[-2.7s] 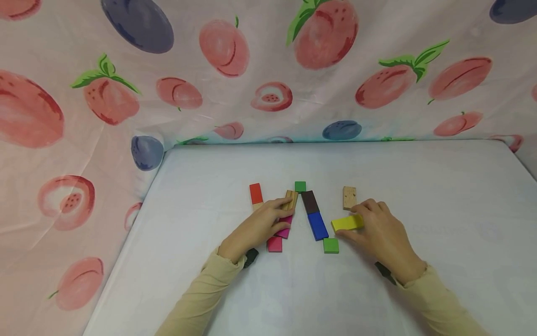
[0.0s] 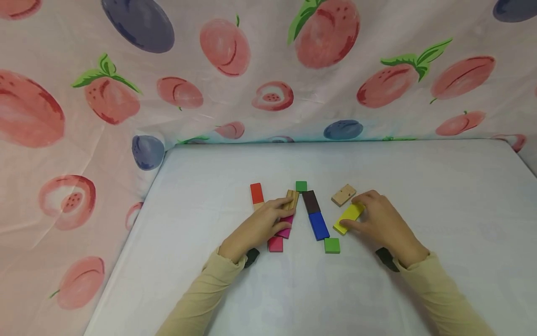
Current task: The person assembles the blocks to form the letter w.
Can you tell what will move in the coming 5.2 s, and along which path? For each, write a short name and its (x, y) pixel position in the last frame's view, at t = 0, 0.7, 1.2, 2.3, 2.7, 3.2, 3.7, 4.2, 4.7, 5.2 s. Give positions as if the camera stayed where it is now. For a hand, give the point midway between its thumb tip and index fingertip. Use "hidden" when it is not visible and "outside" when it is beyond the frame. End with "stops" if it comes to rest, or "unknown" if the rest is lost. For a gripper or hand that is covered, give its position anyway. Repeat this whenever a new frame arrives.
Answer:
right hand: (348, 214) (346, 215) (342, 217) (340, 219) (341, 212) (339, 198) (340, 192) (338, 195) (339, 191) (343, 189)

